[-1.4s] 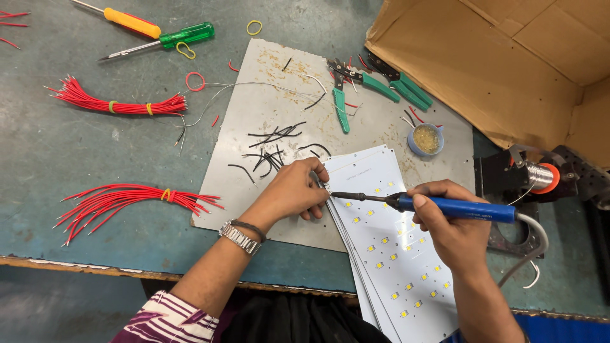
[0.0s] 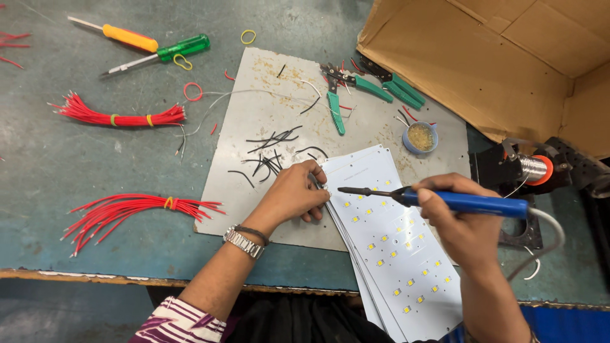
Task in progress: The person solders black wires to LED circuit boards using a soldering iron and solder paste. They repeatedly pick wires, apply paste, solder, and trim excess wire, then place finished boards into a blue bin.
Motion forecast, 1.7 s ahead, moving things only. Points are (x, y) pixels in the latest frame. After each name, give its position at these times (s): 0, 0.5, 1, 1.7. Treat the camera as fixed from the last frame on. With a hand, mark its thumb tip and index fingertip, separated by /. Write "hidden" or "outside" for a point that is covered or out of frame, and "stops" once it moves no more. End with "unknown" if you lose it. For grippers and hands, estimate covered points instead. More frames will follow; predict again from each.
blue soldering iron: (434, 199) (453, 229) outside (602, 237)
white LED circuit board: (396, 242) (396, 242) (400, 248) (432, 232)
left hand: (325, 195)/(321, 184) (296, 195)/(300, 182) (313, 190)/(301, 198) (296, 172)/(296, 178)
right hand: (423, 192)/(421, 186) (443, 244)/(444, 225) outside (542, 233)/(550, 221)

